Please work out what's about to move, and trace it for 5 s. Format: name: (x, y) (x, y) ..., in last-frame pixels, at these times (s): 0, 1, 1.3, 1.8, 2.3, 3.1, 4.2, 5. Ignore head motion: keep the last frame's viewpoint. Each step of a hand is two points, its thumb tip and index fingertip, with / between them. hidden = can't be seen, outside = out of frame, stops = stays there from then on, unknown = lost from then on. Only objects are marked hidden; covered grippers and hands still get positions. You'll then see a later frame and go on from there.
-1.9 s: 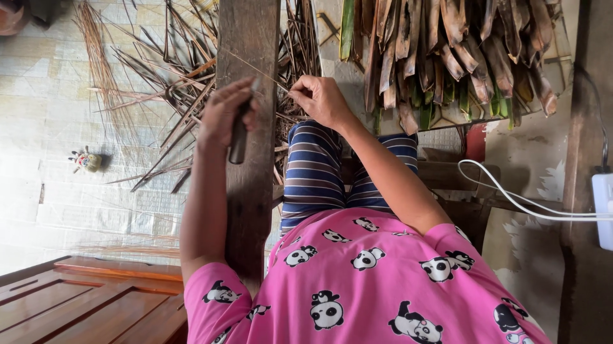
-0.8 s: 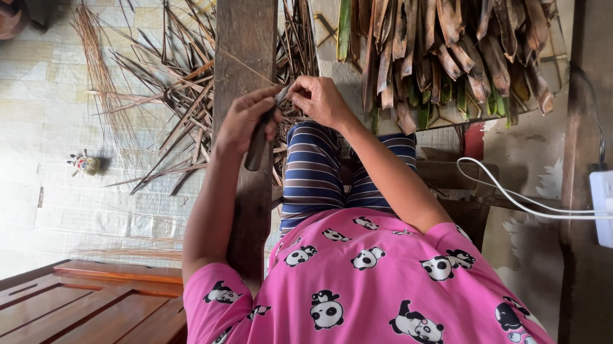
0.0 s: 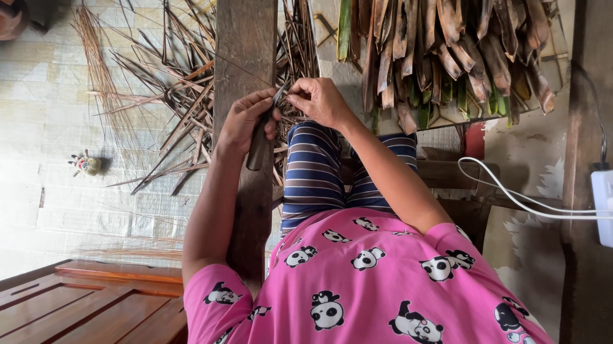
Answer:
knife with dark wooden handle: (265, 127) (215, 107) (203, 116) (263, 125) (218, 113) (260, 125) (263, 126) (212, 108)
left hand: (271, 101)/(276, 91) (208, 79)/(211, 67) (194, 79)/(199, 65) (269, 101)/(274, 92) (216, 82)/(219, 71) (267, 99)/(272, 90) (270, 98)/(274, 89) (203, 78)/(207, 63)

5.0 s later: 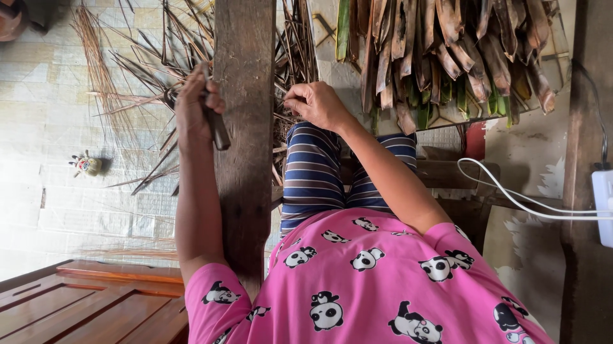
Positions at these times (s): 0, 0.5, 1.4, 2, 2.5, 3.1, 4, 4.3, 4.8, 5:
knife with dark wooden handle: (212, 107) (255, 127) (184, 104) (259, 127) (236, 117) (197, 116) (215, 111) (225, 117) (257, 124) (238, 116)
left hand: (202, 77)/(206, 62) (260, 102)/(264, 90) (166, 78)/(163, 62) (267, 100)/(271, 91) (237, 88)/(241, 77) (185, 80)/(193, 77) (207, 79)/(211, 66) (221, 83)/(224, 75) (264, 98)/(269, 89) (239, 87)/(245, 77)

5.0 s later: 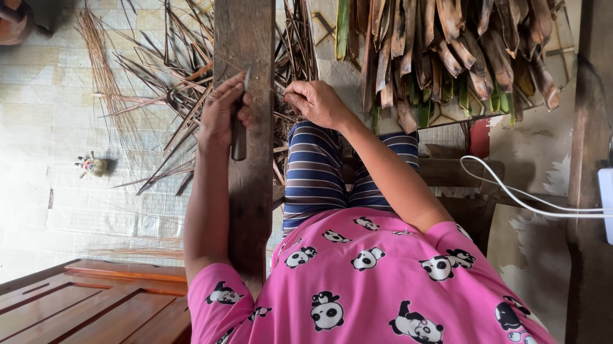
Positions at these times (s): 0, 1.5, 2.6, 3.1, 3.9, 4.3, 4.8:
knife with dark wooden handle: (239, 116) (218, 110) (220, 115) (257, 125) (231, 111) (272, 126) (270, 126)
thin palm leaf rib: (252, 79) (249, 83) (249, 76) (247, 74) (247, 82) (247, 66) (247, 68)
left hand: (239, 87)/(244, 76) (213, 79)/(215, 67) (212, 86)/(217, 72) (265, 97)/(270, 91) (223, 86)/(227, 75) (275, 98)/(278, 92) (278, 101)/(281, 94)

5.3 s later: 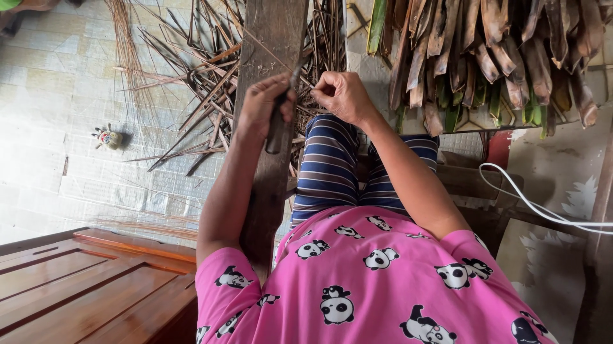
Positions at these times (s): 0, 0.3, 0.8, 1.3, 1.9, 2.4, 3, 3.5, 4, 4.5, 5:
knife with dark wooden handle: (281, 109) (244, 94) (276, 112) (291, 114) (255, 98) (284, 113) (249, 94) (291, 112) (275, 104) (254, 103) (290, 114)
thin palm leaf rib: (276, 58) (273, 75) (282, 59) (278, 59) (279, 69) (277, 59) (281, 71) (281, 56) (278, 60) stops
left hand: (284, 83)/(289, 78) (240, 67)/(243, 56) (281, 84)/(286, 75) (301, 91)/(306, 84) (254, 66)/(261, 53) (291, 89)/(295, 81) (248, 65)/(251, 57) (302, 90)/(307, 83) (280, 78)/(284, 71) (253, 72)/(263, 60) (301, 90)/(308, 85)
right hand: (311, 92)/(313, 91) (309, 99)/(313, 103) (311, 90)/(313, 88) (313, 89)/(315, 88) (310, 92)/(315, 96) (313, 88)/(315, 87) (311, 94)/(312, 93) stops

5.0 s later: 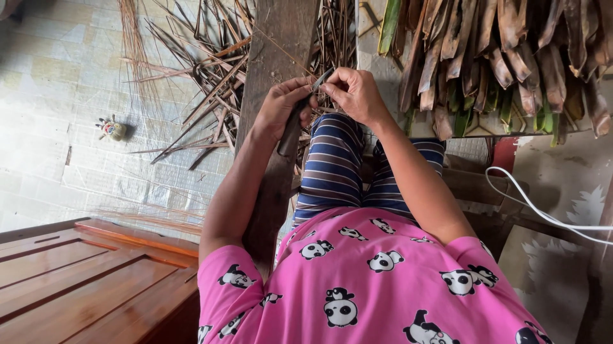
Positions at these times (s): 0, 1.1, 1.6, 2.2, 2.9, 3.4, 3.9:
knife with dark wooden handle: (298, 111) (296, 109) (230, 82) (281, 101) (291, 109) (281, 101) (256, 96)
left hand: (310, 87)/(318, 82) (305, 84)/(309, 77) (213, 47)/(223, 54) (286, 73)/(290, 66) (301, 83)/(310, 77) (285, 72)/(290, 65) (255, 61)/(262, 52)

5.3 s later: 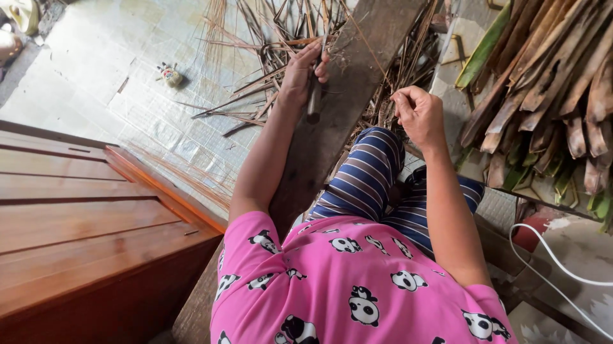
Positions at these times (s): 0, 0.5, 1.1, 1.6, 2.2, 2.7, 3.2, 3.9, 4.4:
knife with dark wooden handle: (317, 76) (320, 61) hidden hidden (323, 53) (367, 103) (345, 66) (368, 99) (347, 62)
thin palm leaf rib: (371, 52) (373, 47) (380, 43) (390, 38) (402, 42) (386, 39) (386, 55) (392, 34) (387, 57)
left hand: (320, 47)/(326, 42) (328, 34)/(336, 37) (299, 67)/(294, 41) (310, 57)/(284, 53) (350, 25)/(354, 15) (389, 81)/(396, 75) (367, 37)/(372, 35) (392, 79)/(398, 75) (371, 37)/(379, 36)
right hand: (398, 94)/(393, 102) (401, 91)/(397, 99) (402, 86)/(396, 94) (406, 82)/(402, 91) (417, 83)/(409, 92) (406, 84)/(399, 94) (402, 85)/(397, 94) (409, 81)/(402, 95) (403, 86)/(397, 95)

